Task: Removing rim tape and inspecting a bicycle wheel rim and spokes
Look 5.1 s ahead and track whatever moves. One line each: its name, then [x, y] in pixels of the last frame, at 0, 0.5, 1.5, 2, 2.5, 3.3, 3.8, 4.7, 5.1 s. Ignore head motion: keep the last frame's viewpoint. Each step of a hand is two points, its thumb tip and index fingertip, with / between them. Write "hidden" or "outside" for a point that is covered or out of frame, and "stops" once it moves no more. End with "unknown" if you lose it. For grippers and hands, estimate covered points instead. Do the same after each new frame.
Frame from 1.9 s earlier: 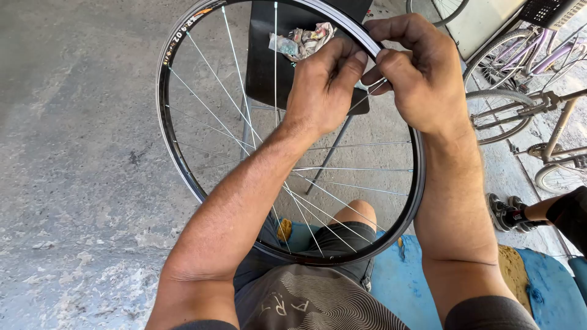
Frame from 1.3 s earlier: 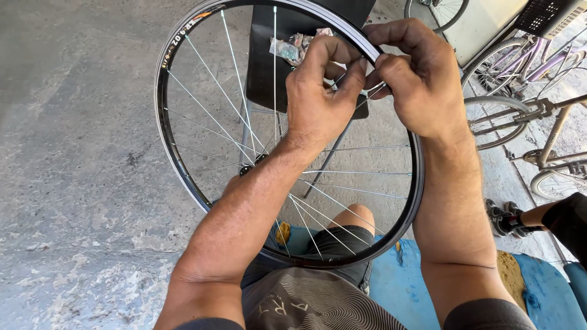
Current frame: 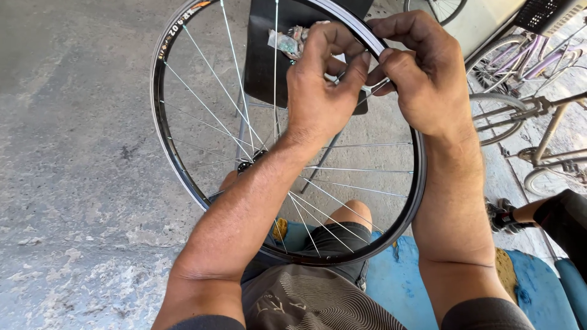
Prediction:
black bicycle wheel with silver spokes: [284, 131] [285, 131] [285, 132] [287, 134] [307, 127] [300, 136] [292, 138] [286, 149] [284, 151]
left hand: [365, 60]/[348, 47] [362, 57]/[357, 49] [368, 56]/[368, 67] [371, 86]/[377, 86] [374, 69]/[370, 76] [370, 74]/[368, 74] [357, 61]/[359, 76] [305, 106]/[316, 110] [301, 101]/[311, 107]
right hand: [390, 59]/[375, 35] [386, 60]/[374, 35] [390, 62]/[381, 33] [403, 69]/[391, 54] [408, 58]/[385, 56] [408, 65]/[378, 45] [404, 63]/[374, 33] [330, 73]/[330, 64] [342, 76]/[317, 63]

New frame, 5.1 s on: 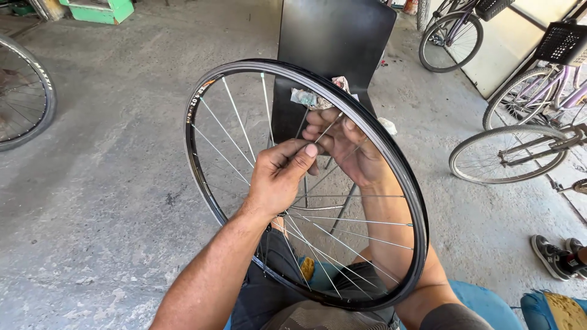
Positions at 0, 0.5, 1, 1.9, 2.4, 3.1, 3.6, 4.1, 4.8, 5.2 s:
black bicycle wheel with silver spokes: [303, 186] [303, 182] [304, 183] [307, 185] [325, 172] [349, 180] [379, 197] [378, 196] [339, 167] [291, 163]
left hand: [315, 144]/[323, 148] [314, 143]/[323, 148] [320, 143]/[327, 147] [321, 145]/[328, 147] [306, 178]/[313, 175] [322, 216]/[327, 215] [347, 224]/[349, 226] [373, 198]/[374, 194] [342, 166]/[344, 163] [281, 161]/[284, 159]
right hand: [348, 122]/[326, 113] [332, 111]/[329, 109] [348, 118]/[333, 115] [355, 117]/[341, 111] [390, 107]/[386, 107] [431, 137]/[435, 129] [468, 177]/[474, 169] [459, 177]/[466, 162] [430, 163]/[409, 162] [329, 136]/[327, 137]

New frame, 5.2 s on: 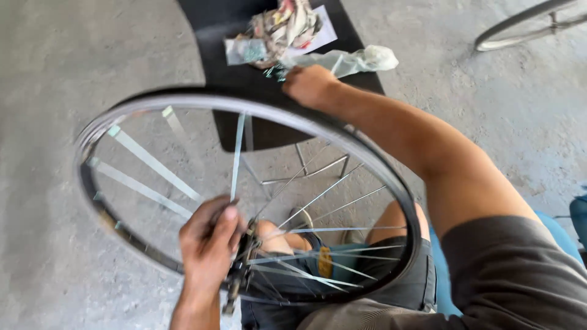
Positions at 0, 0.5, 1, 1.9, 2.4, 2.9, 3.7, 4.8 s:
black bicycle wheel with silver spokes: [248, 204] [242, 198] [294, 212] [351, 233] [340, 231] [338, 230] [340, 244] outside
left hand: [232, 211]/[236, 201] [233, 207]/[238, 200] [316, 219]/[322, 217] [414, 265]/[418, 260] [415, 273]/[422, 257] [417, 284]/[429, 269] [414, 292]/[414, 273] outside/[480, 322]
right hand: [295, 90]/[294, 92] [288, 79]/[289, 76] [445, 143]/[444, 131] [574, 187]/outside [575, 189]/outside [581, 196]/outside outside outside/[576, 318]

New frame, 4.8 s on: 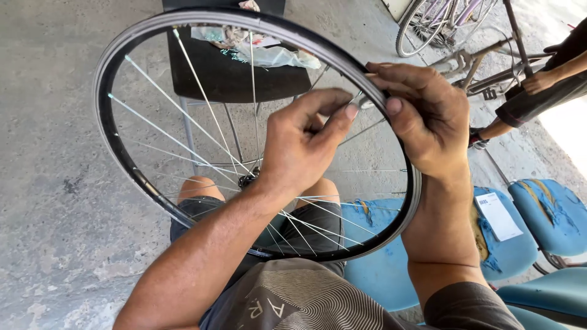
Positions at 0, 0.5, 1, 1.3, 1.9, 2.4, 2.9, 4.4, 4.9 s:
black bicycle wheel with silver spokes: [257, 142] [263, 133] [270, 120] [268, 123] [260, 122] [263, 120] [265, 128] [248, 137] [246, 136]
left hand: [352, 110]/[352, 102] [336, 70]/[332, 75] [326, 57]/[322, 77] [331, 61]/[331, 62] [327, 61]/[322, 62] [322, 57]/[296, 55] [322, 59]/[299, 53] [309, 59]/[286, 44] [310, 60]/[283, 46]
right hand: [387, 102]/[383, 73] [367, 59]/[355, 45] [362, 47]/[382, 78] [361, 46]/[348, 46] [360, 46]/[368, 67] [350, 45]/[341, 30] [351, 43]/[339, 29] [338, 44]/[331, 26] [335, 45]/[329, 27]

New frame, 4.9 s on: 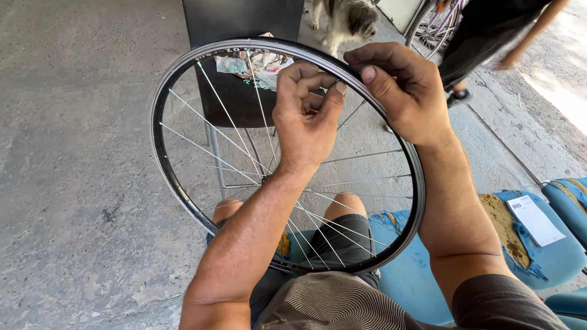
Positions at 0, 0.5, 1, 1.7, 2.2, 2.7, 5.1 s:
black bicycle wheel with silver spokes: [285, 158] [286, 158] [285, 157] [282, 157] [283, 156] [305, 153] [329, 168]
left hand: [339, 85]/[314, 76] [334, 83]/[318, 75] [338, 87]/[321, 79] [341, 88]/[324, 78] [338, 85]/[325, 77] [268, 196]/[273, 183] [298, 197]/[276, 203]
right hand: [363, 71]/[355, 56] [365, 69]/[356, 58] [366, 72]/[355, 60] [365, 71]/[356, 60] [365, 71]/[354, 61] [353, 72]/[357, 75] unknown

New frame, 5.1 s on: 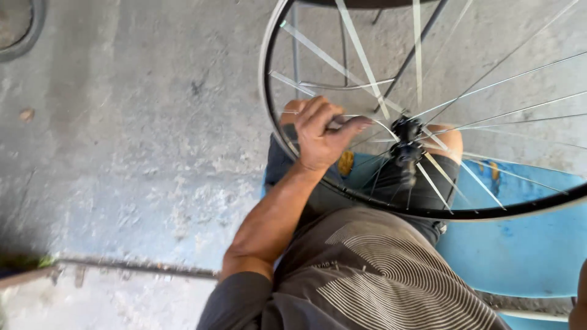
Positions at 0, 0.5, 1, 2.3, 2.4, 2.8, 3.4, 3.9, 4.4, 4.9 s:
black bicycle wheel with silver spokes: [431, 92] [434, 82] [437, 73] [447, 73] [446, 75] [458, 75] [445, 82] [377, 23] outside outside
left hand: [372, 123]/[342, 122] [334, 115]/[327, 116] [351, 114]/[326, 132] [351, 116]/[324, 117] [350, 116]/[318, 113] [289, 44]/[284, 42] [482, 24]/[464, 22] outside outside outside

